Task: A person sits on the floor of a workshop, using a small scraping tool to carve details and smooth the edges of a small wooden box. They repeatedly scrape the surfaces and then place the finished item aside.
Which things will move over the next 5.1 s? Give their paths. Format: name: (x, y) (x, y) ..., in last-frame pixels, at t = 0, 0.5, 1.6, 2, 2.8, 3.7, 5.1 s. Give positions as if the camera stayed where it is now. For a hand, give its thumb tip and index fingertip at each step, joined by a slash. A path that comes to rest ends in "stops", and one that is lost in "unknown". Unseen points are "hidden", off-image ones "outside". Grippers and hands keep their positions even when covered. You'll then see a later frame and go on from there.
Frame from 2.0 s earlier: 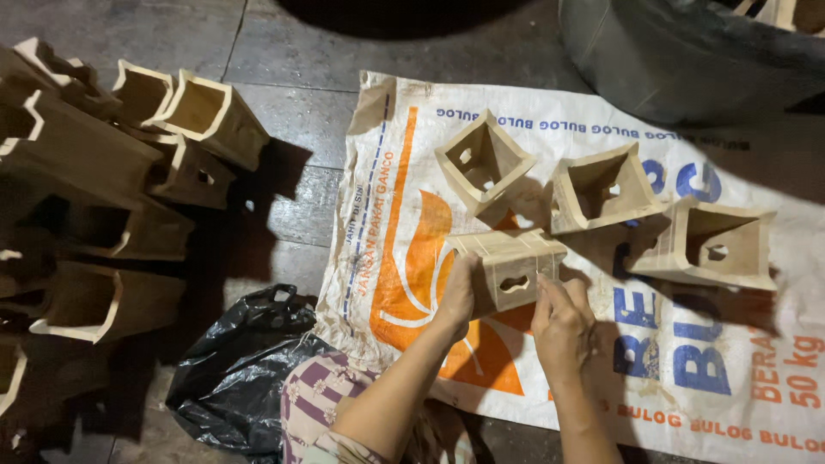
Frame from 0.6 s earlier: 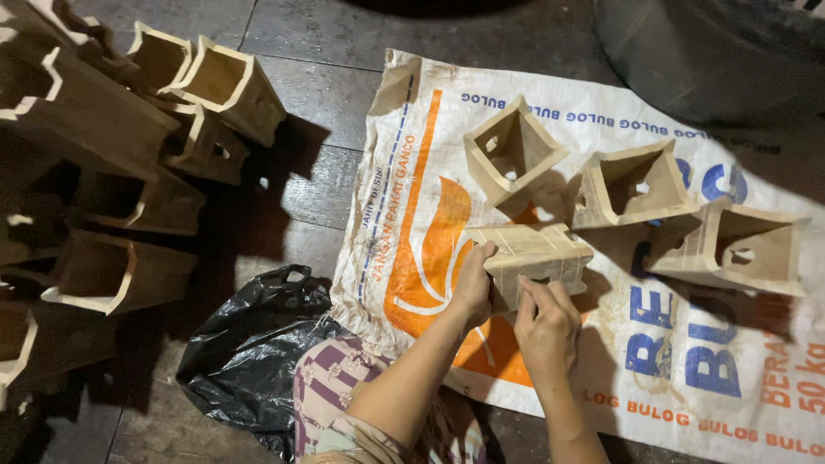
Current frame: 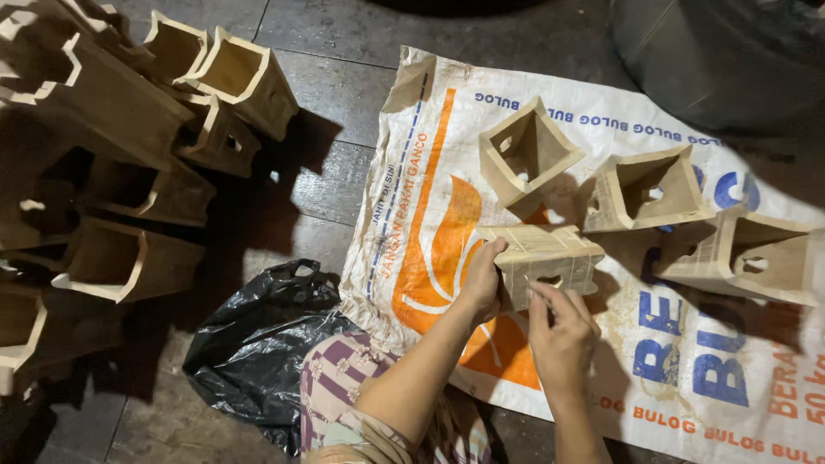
thin metal scraping tool: (528, 282) (512, 268) (596, 285) (587, 290) (570, 298) (597, 304) (568, 313)
left hand: (508, 241)/(529, 245) (520, 231)/(525, 247) (537, 259)/(522, 254) (531, 261)/(519, 255) (541, 266)/(535, 265) (551, 282)/(537, 255) (543, 278)/(535, 251)
right hand: (535, 299)/(532, 285) (521, 280)/(513, 270) (606, 299)/(601, 288) (579, 347)/(577, 351) (574, 311)/(572, 301) (604, 316)/(601, 306) (578, 324)/(573, 318)

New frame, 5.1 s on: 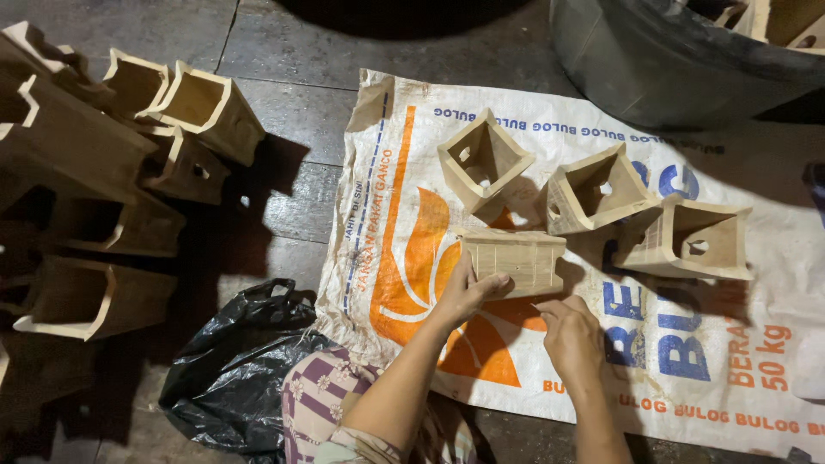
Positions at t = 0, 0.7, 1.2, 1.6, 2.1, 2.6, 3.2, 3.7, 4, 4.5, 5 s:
thin metal scraping tool: (535, 307) (496, 253) (494, 261) (493, 269) (482, 251) (516, 259) (555, 267) (553, 264) (545, 308) (542, 265) (539, 299)
left hand: (504, 274)/(497, 249) (446, 252)/(474, 289) (443, 250)/(494, 262) (444, 258)/(489, 264) (454, 264)/(490, 269) (450, 257)/(494, 270) (518, 281)/(497, 261) stops
right hand: (545, 316)/(540, 310) (502, 260)/(498, 255) (507, 299)/(499, 295) (497, 276)/(492, 270) (482, 258)/(480, 253) (488, 280)/(482, 281) (561, 276)/(560, 270) (559, 273)/(556, 269) (552, 316)/(547, 313) (546, 274)/(549, 267) (534, 307)/(546, 283)

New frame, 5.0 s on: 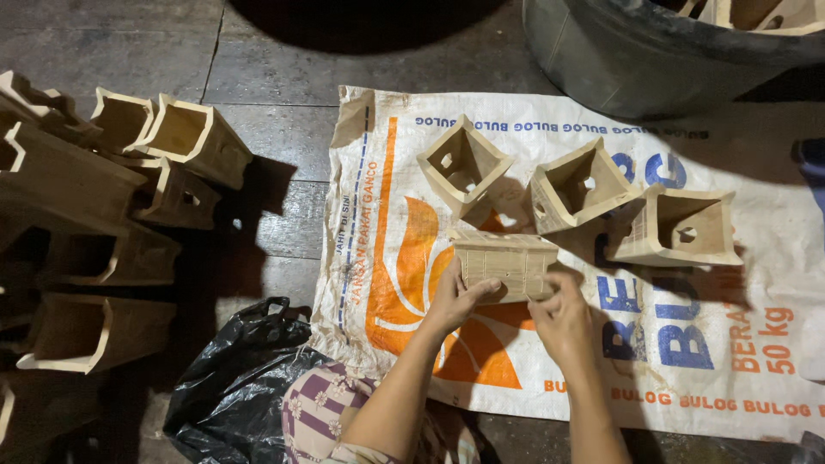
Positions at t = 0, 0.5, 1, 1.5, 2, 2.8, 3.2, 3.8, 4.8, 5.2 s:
thin metal scraping tool: (532, 299) (600, 324) (559, 279) (541, 264) (524, 264) (496, 265) (499, 311) (486, 271) (511, 287) (497, 267)
left hand: (507, 284)/(490, 261) (485, 279)/(485, 252) (508, 273)/(503, 271) (506, 277)/(504, 271) (458, 255)/(476, 292) (453, 246)/(491, 258) (456, 254)/(493, 266) (453, 248)/(490, 255) stops
right hand: (528, 308)/(539, 283) (608, 333)/(614, 311) (563, 287)/(566, 270) (546, 273)/(542, 261) (544, 334)/(553, 324) (507, 276)/(500, 261) (506, 323)/(501, 308) (497, 282)/(503, 268) (522, 299)/(525, 285) (506, 276)/(505, 263)

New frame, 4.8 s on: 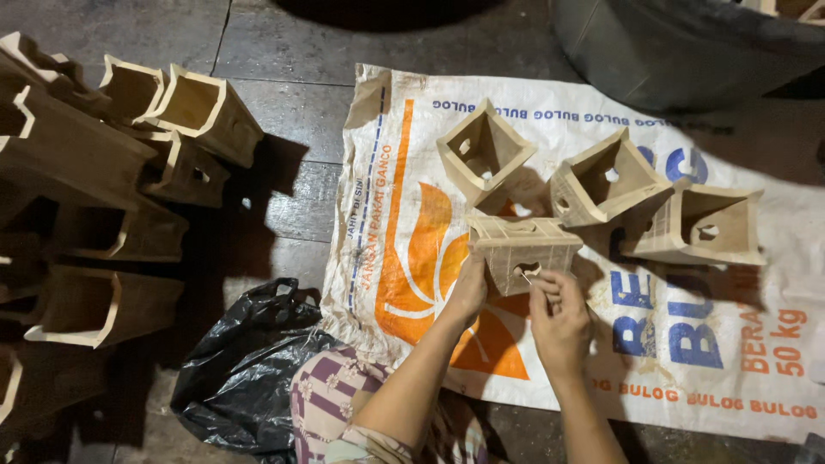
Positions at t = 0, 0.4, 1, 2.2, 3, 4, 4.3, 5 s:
thin metal scraping tool: (526, 277) (514, 256) (518, 281) (562, 313) (527, 267) (504, 318) (520, 268) (500, 323)
left hand: (481, 235)/(509, 242) (478, 232)/(509, 238) (471, 239)/(502, 235) (528, 270)/(515, 242) (483, 237)/(507, 260) (477, 238)/(505, 239) (474, 241)/(503, 244) (471, 239)/(505, 246)
right hand: (536, 289)/(541, 275) (522, 265)/(523, 252) (523, 290)/(531, 277) (572, 324)/(580, 303) (531, 280)/(546, 260) (511, 315)/(521, 292) (525, 280)/(543, 262) (508, 325)/(511, 306)

